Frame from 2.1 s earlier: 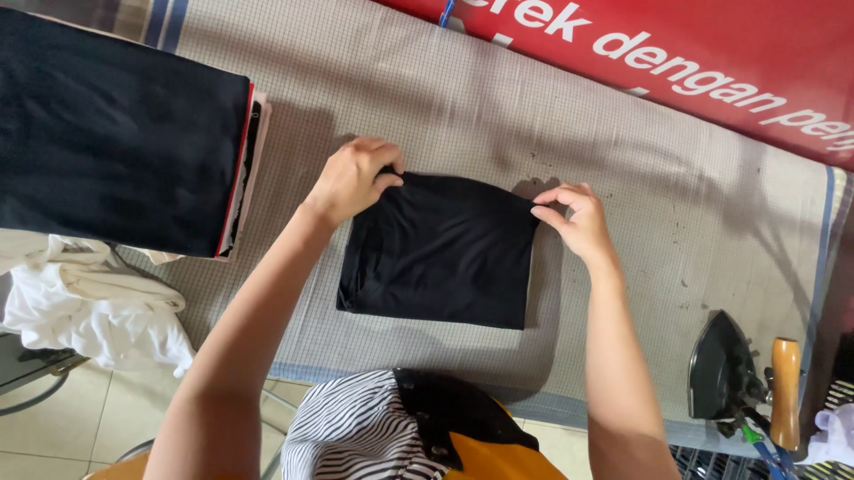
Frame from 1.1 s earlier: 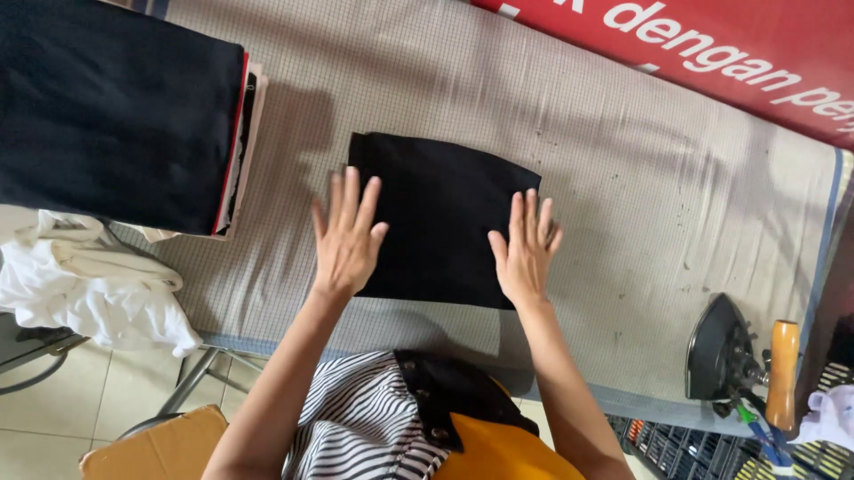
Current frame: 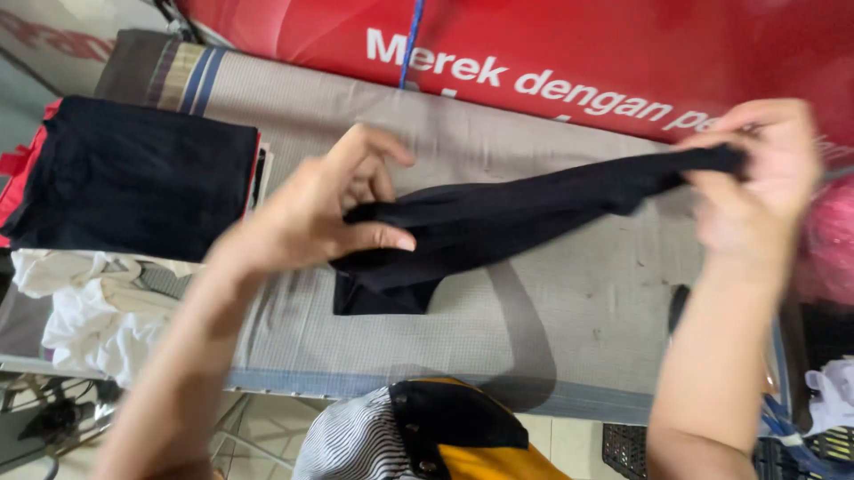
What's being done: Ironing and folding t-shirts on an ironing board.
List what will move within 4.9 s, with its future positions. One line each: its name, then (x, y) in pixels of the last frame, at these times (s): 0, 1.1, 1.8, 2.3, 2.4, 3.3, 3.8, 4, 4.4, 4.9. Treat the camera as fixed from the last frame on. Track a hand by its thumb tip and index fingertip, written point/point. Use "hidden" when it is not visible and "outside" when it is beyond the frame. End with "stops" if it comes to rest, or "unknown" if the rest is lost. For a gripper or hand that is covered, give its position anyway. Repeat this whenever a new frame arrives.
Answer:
black t-shirt: (494, 220) (599, 243) (479, 249) (477, 252) (476, 263) (475, 265) (480, 253) (487, 252) (482, 261) (476, 261)
left hand: (398, 235)/(392, 180) (481, 84)/(485, 60) (360, 315)/(340, 317) (329, 321)/(317, 323) (325, 331)/(313, 332) (354, 163)/(343, 164) (361, 158)/(348, 154) (384, 201)/(373, 169) (384, 259)/(362, 227) (348, 322)/(326, 292)
right hand: (693, 167)/(738, 154) (573, 395)/(591, 366) (620, 328)/(636, 335) (652, 358)/(675, 359) (648, 371)/(671, 372) (614, 202)/(627, 183) (620, 185)/(637, 179) (599, 206)/(622, 187) (596, 272)/(622, 253) (605, 333)/(631, 313)

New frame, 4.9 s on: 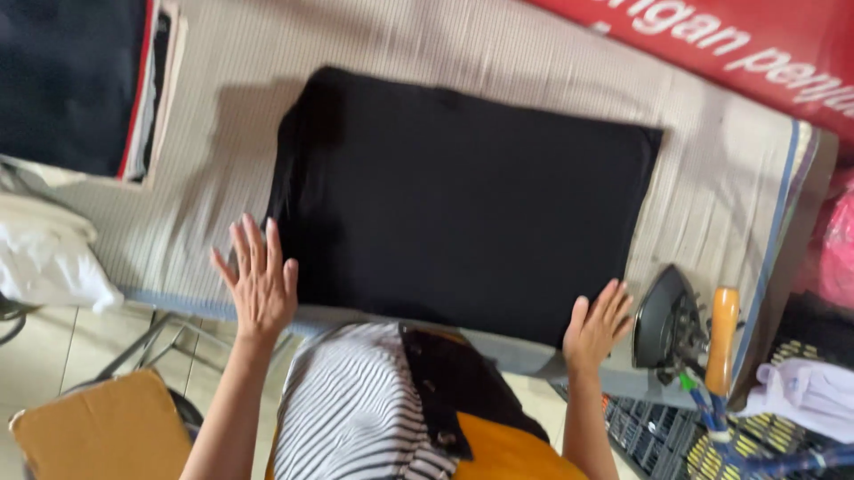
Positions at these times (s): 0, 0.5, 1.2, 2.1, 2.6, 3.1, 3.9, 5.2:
black t-shirt: (456, 207) (452, 219) (467, 195) (460, 209) (471, 206) (461, 222) (391, 217) (374, 217)
left hand: (294, 263)/(270, 225) (278, 297)/(267, 304) (310, 246)/(296, 229) (327, 89)/(326, 73) (309, 143)/(317, 143) (326, 154)/(310, 113) (236, 209)/(265, 172) (323, 263)/(254, 226)
right hand: (584, 302)/(618, 285) (604, 345)/(615, 354) (626, 285)/(633, 280) (643, 151)/(661, 144) (652, 237)/(661, 225) (619, 240)/(651, 232) (504, 189)/(523, 178) (378, 159)/(393, 126)

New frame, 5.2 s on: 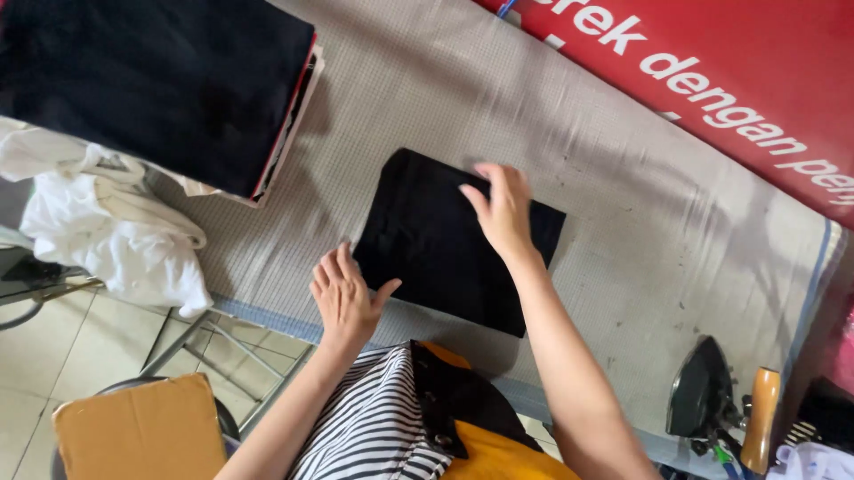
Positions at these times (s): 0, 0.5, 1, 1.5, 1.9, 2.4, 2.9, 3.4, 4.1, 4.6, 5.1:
black t-shirt: (454, 243) (483, 250) (615, 296) (502, 266) (498, 261) (506, 271) (497, 270) (383, 263) (125, 17) (125, 4) outside
left hand: (402, 277)/(348, 234) (419, 265)/(400, 238) (513, 169)/(555, 168) (448, 270)/(441, 231) (442, 264)/(431, 226) (440, 279)/(412, 243) (440, 278)/(416, 254) (322, 234)/(354, 193) outside outside outside
right hand: (462, 191)/(481, 165) (544, 221)/(559, 172) (586, 372)/(632, 368) (526, 306)/(557, 281) (543, 313)/(557, 314) (525, 302)/(554, 274) (545, 288)/(553, 275) (525, 278)/(507, 255) (238, 98)/(283, 56) (228, 68)/(260, 2) (264, 131)/(319, 83)

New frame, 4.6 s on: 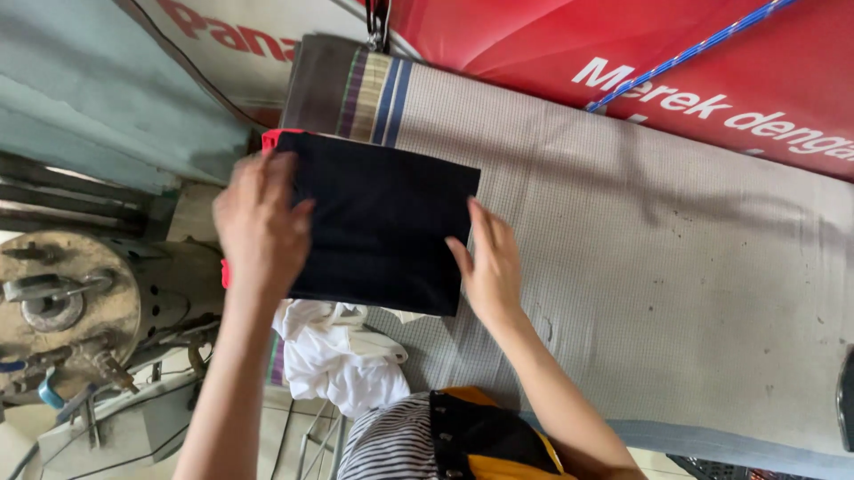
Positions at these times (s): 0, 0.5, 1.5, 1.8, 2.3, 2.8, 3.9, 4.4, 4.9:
black t-shirt: (374, 224) (391, 213) hidden hidden hidden hidden hidden (361, 343) (361, 343)
left hand: (311, 218)/(283, 165) (372, 225)/(352, 176) outside/(691, 470) outside outside outside outside outside outside
right hand: (446, 248)/(476, 203) (466, 283)/(501, 235) outside outside outside outside outside outside outside

